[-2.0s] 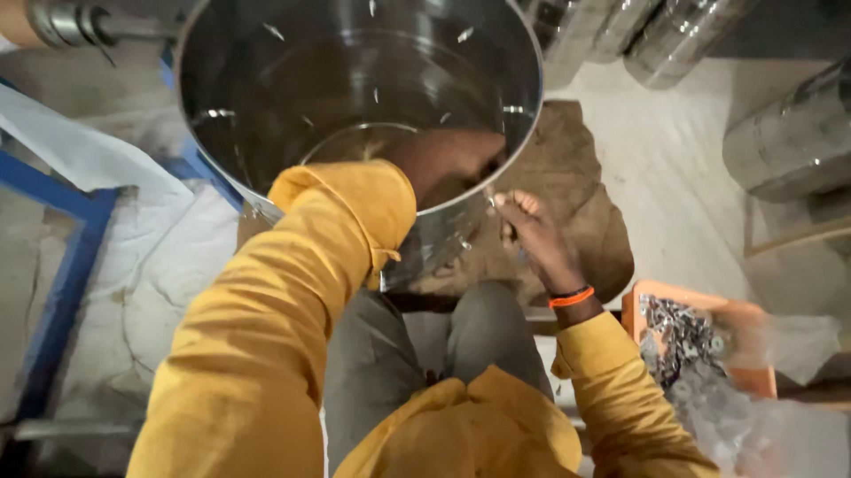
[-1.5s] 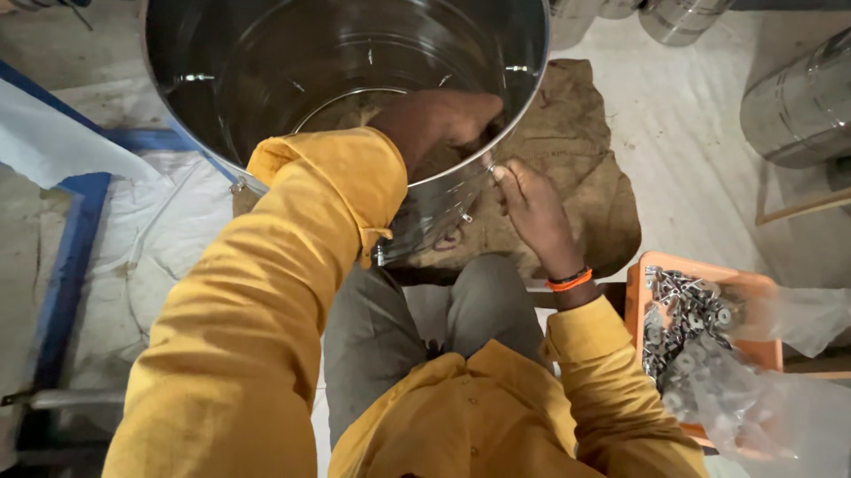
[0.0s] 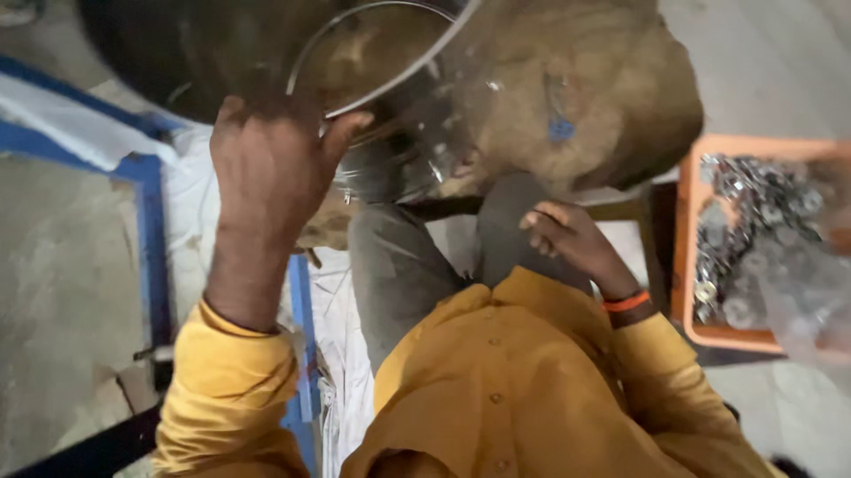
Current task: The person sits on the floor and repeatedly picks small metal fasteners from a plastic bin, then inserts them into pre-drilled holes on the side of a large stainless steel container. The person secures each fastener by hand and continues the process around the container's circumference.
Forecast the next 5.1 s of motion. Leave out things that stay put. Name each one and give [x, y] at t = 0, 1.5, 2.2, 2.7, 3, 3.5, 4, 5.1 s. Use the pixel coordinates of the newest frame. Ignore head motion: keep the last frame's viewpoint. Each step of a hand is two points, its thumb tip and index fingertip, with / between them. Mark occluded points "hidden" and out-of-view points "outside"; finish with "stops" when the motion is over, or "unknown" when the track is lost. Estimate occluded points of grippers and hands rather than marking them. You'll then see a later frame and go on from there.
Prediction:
large stainless steel drum: [299, 60] [450, 53] stops
left hand: [363, 122]/[309, 118] [437, 208]/[442, 188] [466, 216]/[472, 202] [478, 231]/[484, 217] [484, 234]/[489, 221] [488, 240]/[493, 227] [486, 245]/[492, 230] [487, 248]/[492, 235]
right hand: [535, 219]/[528, 230] [730, 172]/[731, 170] [787, 181]/[789, 177] [741, 191]/[747, 184] [725, 193]/[733, 191] [748, 182]/[748, 173] [714, 144]/[723, 140] [767, 161]/[758, 157]

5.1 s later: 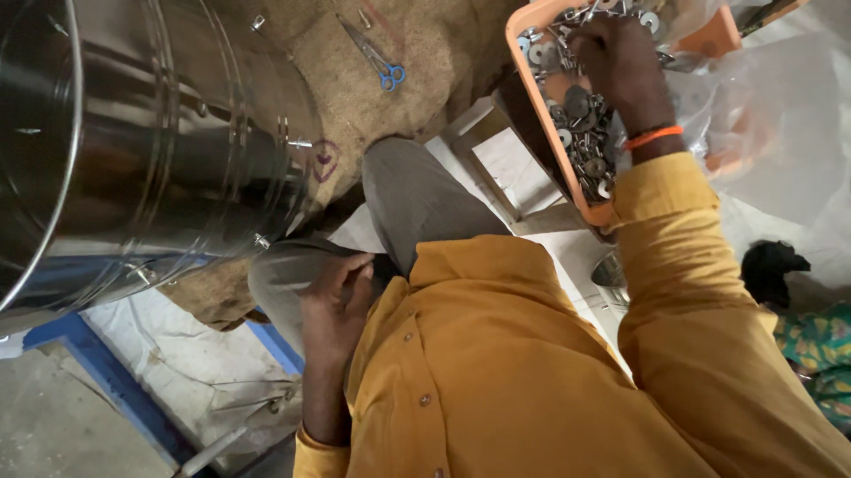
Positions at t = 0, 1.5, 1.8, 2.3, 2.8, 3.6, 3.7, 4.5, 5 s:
round flat washer: hidden hidden hidden hidden [552, 164] [467, 181] [454, 179] [395, 255] [373, 269]
left hand: [367, 272]/[366, 257] [413, 230]/[431, 240] [412, 230]/[430, 240] [412, 230]/[430, 236] [523, 187]/[526, 173] [457, 183]/[457, 190] [447, 184]/[446, 193] [391, 258]/[391, 267] [372, 266]/[376, 277]
right hand: [583, 42]/[575, 42] [573, 131]/[579, 115] [591, 115]/[593, 111] [614, 100]/[620, 93] [570, 155]/[567, 161] [620, 95]/[622, 56] [589, 120]/[583, 70] [401, 252]/[404, 248] [415, 262]/[384, 231]

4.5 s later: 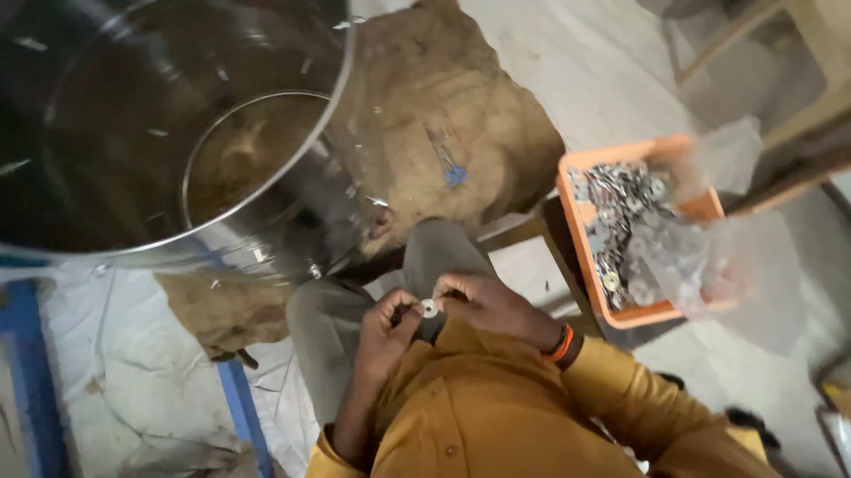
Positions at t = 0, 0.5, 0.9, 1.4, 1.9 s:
round flat washer: [428, 308] [405, 316] [401, 305] [398, 301] [400, 282]
small steel bolt: hidden [440, 306] [430, 292] [404, 302] [408, 287]
left hand: [424, 309]/[422, 317] [405, 313]/[405, 323] [401, 304]/[399, 315] [398, 303]/[401, 316] [405, 292]/[396, 298]
right hand: [439, 305]/[439, 302] [448, 317]/[425, 284] [440, 301]/[427, 286] [418, 304]/[413, 292] [422, 295]/[418, 283]

